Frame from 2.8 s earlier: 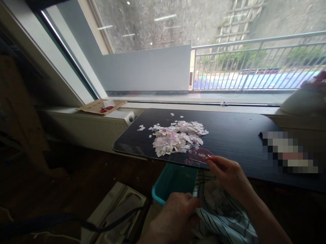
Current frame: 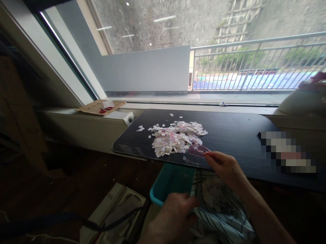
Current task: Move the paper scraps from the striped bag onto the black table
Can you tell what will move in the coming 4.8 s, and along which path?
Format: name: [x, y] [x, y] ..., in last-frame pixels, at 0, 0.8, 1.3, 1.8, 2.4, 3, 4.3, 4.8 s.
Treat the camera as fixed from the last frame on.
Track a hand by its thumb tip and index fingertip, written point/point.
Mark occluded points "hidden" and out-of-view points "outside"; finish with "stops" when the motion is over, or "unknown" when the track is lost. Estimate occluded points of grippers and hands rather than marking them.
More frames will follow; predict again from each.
pink transparent protractor: [199, 151] [193, 160] [207, 147] [214, 157] [223, 165] [207, 147] [219, 152] [223, 152]
striped bag: [219, 205] [218, 205] [217, 204] [214, 202] stops
left hand: [193, 218]/[197, 210] [193, 218]/[197, 210] [191, 217]/[194, 210] [184, 212]/[192, 207] [183, 211]/[191, 207] [184, 213]/[191, 208] [181, 214]/[190, 208] [180, 214]/[190, 208]
right hand: [206, 157]/[202, 157] [201, 163]/[198, 165] [214, 153]/[212, 153] [223, 163]/[221, 165] [232, 169]/[229, 171] [213, 149]/[210, 150] [227, 158]/[223, 157] [231, 158]/[228, 159]

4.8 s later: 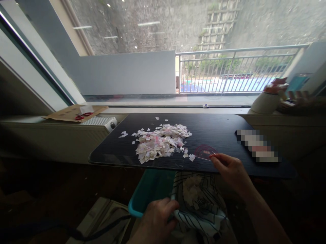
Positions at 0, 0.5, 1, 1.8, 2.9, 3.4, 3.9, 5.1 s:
pink transparent protractor: [205, 152] [210, 158] [205, 155] [210, 161] [207, 160] [213, 167] [205, 161] [204, 157]
striped bag: [199, 204] [198, 204] [199, 204] [198, 202] [193, 199] stops
left hand: [168, 222]/[177, 214] [167, 221]/[178, 213] [168, 220]/[178, 213] [167, 218]/[177, 211] [167, 213]/[174, 210] [167, 215]/[175, 210] [166, 216]/[175, 211] [165, 217]/[173, 211]
right hand: [212, 158]/[210, 158] [216, 161]/[214, 163] [211, 160]/[208, 160] [217, 164]/[215, 165] [214, 167]/[211, 167] [221, 173]/[219, 173] [210, 166]/[207, 166] [210, 160]/[209, 163]

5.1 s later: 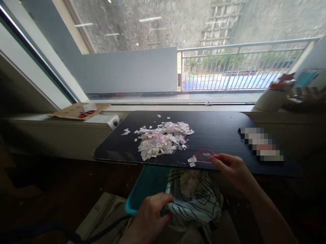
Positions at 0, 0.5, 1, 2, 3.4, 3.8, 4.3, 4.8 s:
pink transparent protractor: [205, 155] [207, 156] [206, 161] [196, 147] [192, 157] [182, 164] [185, 151] [180, 157]
striped bag: [195, 197] [194, 197] [194, 197] [207, 200] [211, 205] [201, 202] [204, 201] [204, 203]
teal plastic bin: [149, 188] [149, 188] [149, 188] [162, 187] [167, 188] [157, 187] [159, 187] [159, 187]
left hand: [167, 213]/[175, 207] [167, 213]/[175, 208] [167, 213]/[175, 207] [179, 216]/[186, 210] [187, 220]/[190, 213] [176, 214]/[182, 208] [178, 217]/[183, 211] [180, 216]/[185, 208]
right hand: [212, 158]/[210, 161] [215, 162]/[212, 165] [212, 164]/[210, 167] [202, 151]/[200, 152] [199, 163]/[196, 163] [190, 166]/[188, 172] [191, 157]/[189, 158] [188, 161]/[186, 165]

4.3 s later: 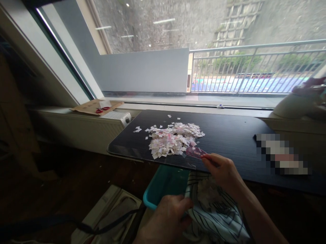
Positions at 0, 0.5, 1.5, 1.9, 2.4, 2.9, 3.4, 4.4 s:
pink transparent protractor: [196, 153] [191, 159] [200, 152] [194, 159] [206, 149] [203, 152] [201, 155] [195, 162]
right hand: [203, 159]/[199, 160] [199, 164]/[197, 168] [206, 159]/[203, 159] [202, 164]/[199, 167] [212, 157]/[209, 156] [211, 157]/[208, 156] [207, 162]/[204, 162] [204, 165]/[201, 167]

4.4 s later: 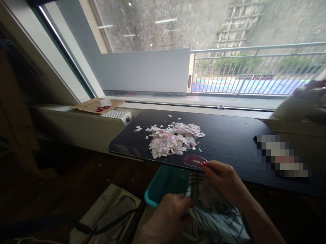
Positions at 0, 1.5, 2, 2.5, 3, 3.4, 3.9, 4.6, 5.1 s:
pink transparent protractor: [195, 162] [208, 147] [207, 148] [212, 151] [213, 150] [211, 149] [214, 147] [212, 153] [215, 149]
striped bag: [214, 207] [212, 203] [214, 202] [211, 198] [209, 199] [210, 201] [208, 199] [207, 198] [210, 200]
teal plastic bin: [168, 186] [166, 185] [168, 186] [166, 187] [163, 184] [164, 183] [161, 181] [160, 181] [165, 181]
left hand: [188, 218]/[192, 212] [179, 220]/[188, 213] [184, 217]/[191, 209] [187, 218]/[187, 211] [178, 213]/[188, 207] [180, 209]/[188, 204] [177, 205]/[185, 198] [176, 203]/[184, 197] [182, 205]/[190, 201]
right hand: [204, 165]/[200, 166] [214, 152]/[210, 153] [215, 151]/[212, 154] [219, 152]/[218, 158] [221, 151]/[220, 156] [219, 151]/[218, 156] [221, 150]/[219, 155] [220, 154]/[220, 160] [221, 152]/[220, 157]

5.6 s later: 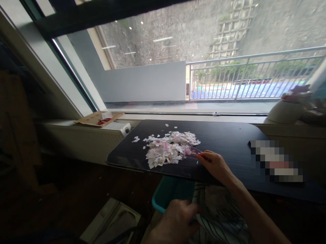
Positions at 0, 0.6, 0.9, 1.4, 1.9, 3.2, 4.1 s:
pink transparent protractor: [193, 152] [203, 163] [200, 173] [196, 168] [189, 173] [193, 162] [197, 164]
striped bag: [218, 214] [216, 217] [214, 220] [212, 216] [211, 217] [216, 213] [214, 214]
left hand: [195, 225]/[199, 216] [198, 226]/[201, 216] [197, 226]/[200, 216] [196, 226]/[199, 216] [191, 222]/[194, 213] [190, 223]/[193, 214] [189, 222]/[192, 213]
right hand: [199, 157]/[199, 163] [208, 173]/[207, 175] [210, 183]/[208, 183] [202, 176]/[200, 177] [198, 179]/[196, 181] [198, 164]/[203, 174] [205, 168]/[210, 177]

